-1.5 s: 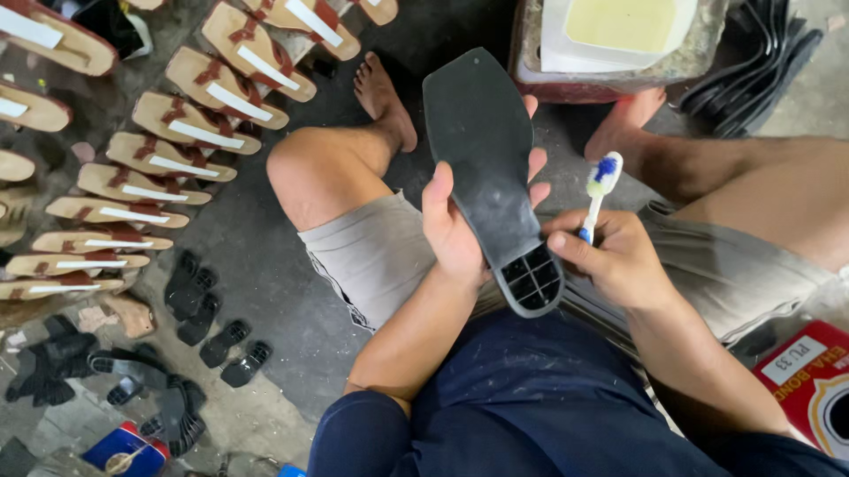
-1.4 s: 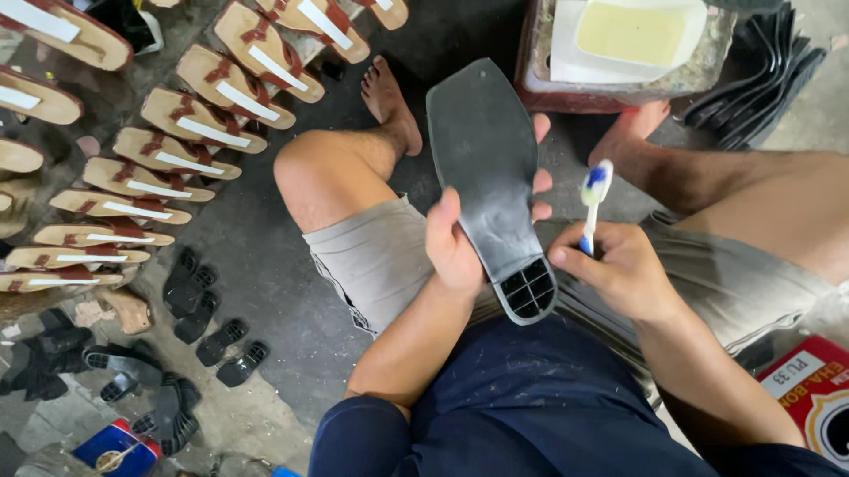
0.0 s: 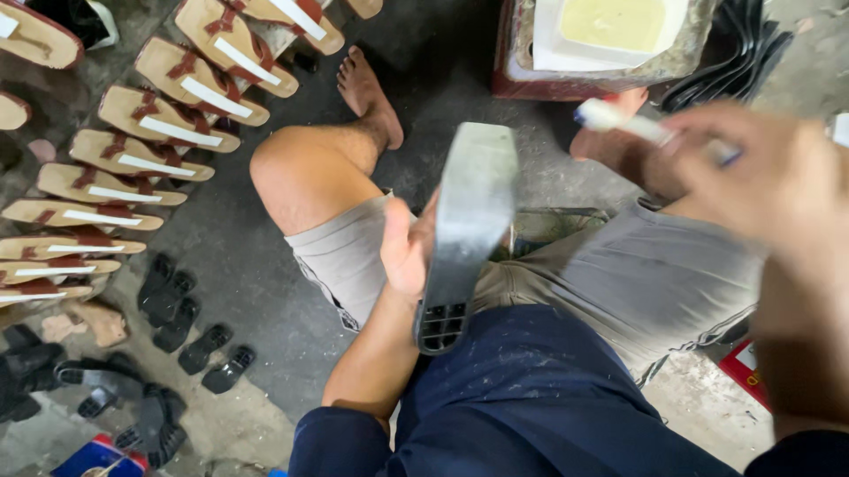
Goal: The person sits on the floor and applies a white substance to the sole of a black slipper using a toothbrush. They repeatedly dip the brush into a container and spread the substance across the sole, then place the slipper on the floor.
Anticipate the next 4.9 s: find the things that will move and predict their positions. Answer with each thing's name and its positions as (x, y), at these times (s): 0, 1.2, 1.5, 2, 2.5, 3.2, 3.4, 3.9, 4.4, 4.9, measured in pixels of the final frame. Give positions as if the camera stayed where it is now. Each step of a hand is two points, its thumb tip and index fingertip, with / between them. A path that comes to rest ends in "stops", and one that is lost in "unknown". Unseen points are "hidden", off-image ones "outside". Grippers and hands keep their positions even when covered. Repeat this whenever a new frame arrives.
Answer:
black slipper sole: (467, 236) (476, 257) (466, 251) (457, 238) (493, 252) (495, 213) (495, 224) (490, 206) (461, 181) (455, 157)
white and blue toothbrush: (653, 130) (577, 146) (569, 199) (529, 262) (533, 236) (539, 202) (527, 227) (518, 267) (562, 287) (632, 53)
left hand: (388, 199)/(475, 171) (348, 241)/(480, 201) (336, 229)/(469, 198) (331, 224)/(458, 175) (406, 223)/(498, 205) (372, 207)/(495, 162) (375, 219)/(486, 165) (366, 212)/(472, 147) (347, 212)/(433, 140) (461, 224)/(477, 186)
right hand: (680, 150)/(675, 129) (602, 174)/(601, 167) (591, 212)/(588, 197) (571, 250)/(561, 248) (661, 45)/(656, 41) (560, 210)/(564, 209) (550, 233)/(552, 232) (549, 261)/(543, 254) (530, 303)/(531, 245) (637, 89)/(645, 69)

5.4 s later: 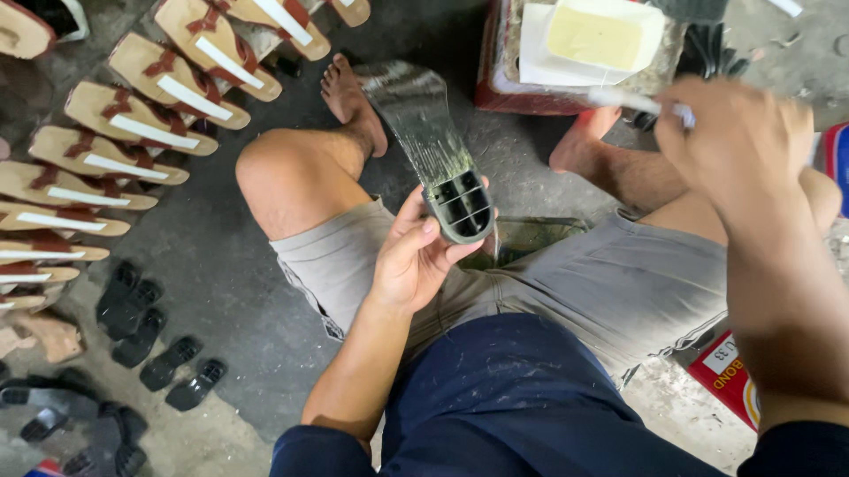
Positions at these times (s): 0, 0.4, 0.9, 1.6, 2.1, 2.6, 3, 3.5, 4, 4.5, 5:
black slipper sole: (431, 148) (454, 139) (376, 229) (437, 302) (177, 220) (295, 283) (181, 378) hidden hidden hidden (235, 298)
white and blue toothbrush: (639, 103) (557, 188) (562, 206) (533, 208) (605, 117) (617, 103) (625, 95) outside outside (789, 111) outside
black slipper sole: (690, 8) (690, 8) (690, 8) (690, 8) (690, 8) (690, 8) (690, 8) (690, 8) outside (813, 77) (582, 244)
left hand: (433, 218)/(449, 174) (463, 241)/(473, 189) (490, 262)/(470, 196) (487, 238)/(465, 235) (179, 274)/(151, 222) (269, 287)/(277, 287) (182, 398)/(209, 392) (297, 215)/(279, 207) (310, 190)/(274, 171) (659, 146)/outside (573, 211)/(596, 201)
right hand: (671, 112)/(667, 102) (579, 201)/(581, 189) (589, 206)/(596, 199) (550, 214)/(555, 205) (609, 147)/(627, 134) unknown

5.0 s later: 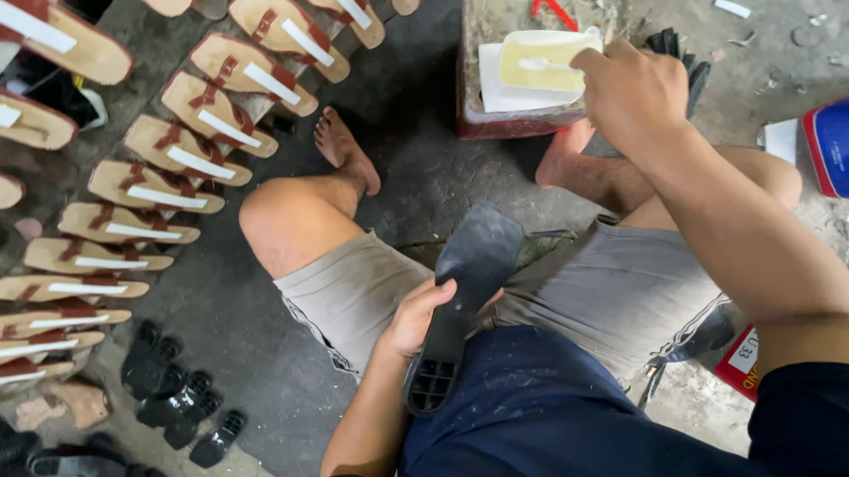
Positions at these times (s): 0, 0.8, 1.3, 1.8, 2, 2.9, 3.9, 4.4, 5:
white and blue toothbrush: (564, 65) (511, 186) (537, 162) (520, 191) (526, 216) (566, 73) (497, 218) (488, 283) (530, 202)
black slipper sole: (462, 302) (472, 276) (472, 281) (455, 275) (445, 270) (472, 283) (478, 231) (454, 208) (449, 210)
left hand: (449, 275)/(484, 259) (378, 249)/(460, 203) (368, 248)/(463, 204) (341, 252)/(438, 195) (333, 245)/(434, 192) (400, 260)/(470, 244) (360, 236)/(467, 195) (337, 253)/(431, 178) (326, 244)/(431, 179)
right hand: (593, 75)/(584, 69) (534, 206)/(532, 196) (556, 188)/(552, 182) (554, 198)/(554, 197) (552, 221)/(544, 212) (605, 93)/(593, 86) (525, 226)/(516, 216) (513, 270)/(509, 267) (553, 214)/(548, 203)

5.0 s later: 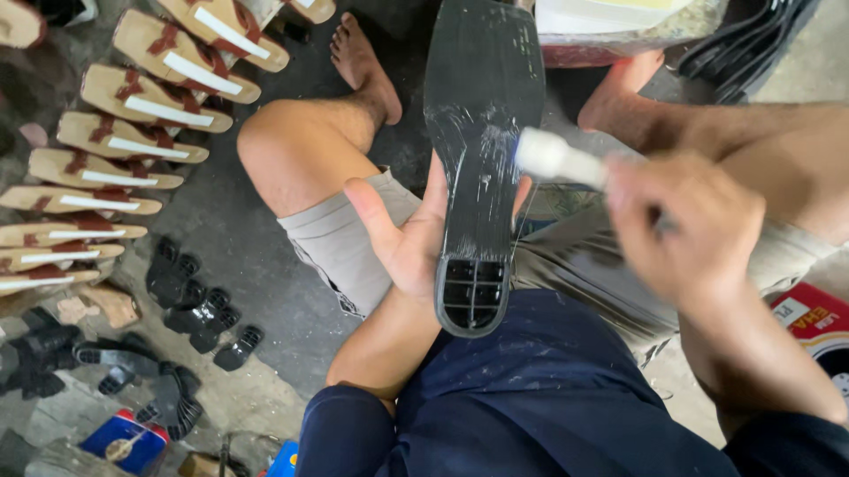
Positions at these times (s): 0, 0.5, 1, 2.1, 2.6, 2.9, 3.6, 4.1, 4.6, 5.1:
white and blue toothbrush: (584, 167) (604, 251) (638, 210) (642, 235) (651, 239) (599, 269) (595, 182) (598, 208) (556, 248) (533, 130)
black slipper sole: (482, 162) (461, 133) (512, 105) (489, 115) (483, 115) (492, 118) (478, 124) (353, 210) (436, 273) (436, 265)
left hand: (336, 193)/(465, 125) (337, 180)/(436, 98) (493, 229)/(496, 143) (484, 248)/(505, 186) (485, 233)/(524, 181) (475, 242)/(510, 167) (451, 254)/(495, 202) (476, 285)/(479, 189) (473, 208)/(453, 198) (469, 196)/(443, 167)
right hand: (610, 185)/(607, 172) (558, 291)/(550, 244) (560, 249)/(585, 178) (557, 274)/(584, 191) (572, 258)/(600, 208) (548, 272)/(561, 206) (632, 191)/(642, 183) (633, 190)/(648, 185) (584, 236)/(592, 229) (558, 153)/(561, 149)

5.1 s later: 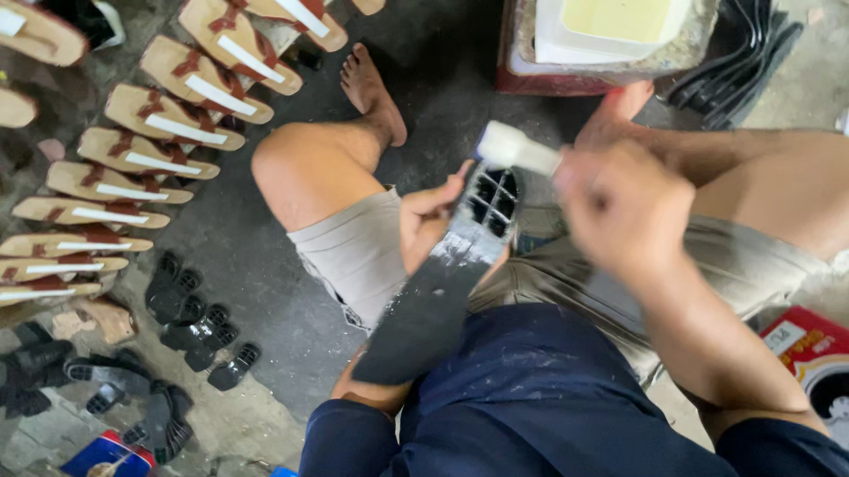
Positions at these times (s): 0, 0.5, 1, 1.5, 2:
white and blue toothbrush: (537, 156) (535, 174) (475, 186) (359, 299) (572, 87)
black slipper sole: (440, 281) (250, 323) (245, 356) (242, 375) (261, 276)
left hand: (474, 216)/(450, 187) (320, 281)/(252, 268) (294, 334)/(230, 299) (269, 340)/(238, 337) (279, 297)/(270, 270)
right hand: (560, 179)/(562, 176) (529, 193)/(563, 195) (498, 190)/(495, 178) (383, 301)/(372, 303) (592, 109)/(595, 79)

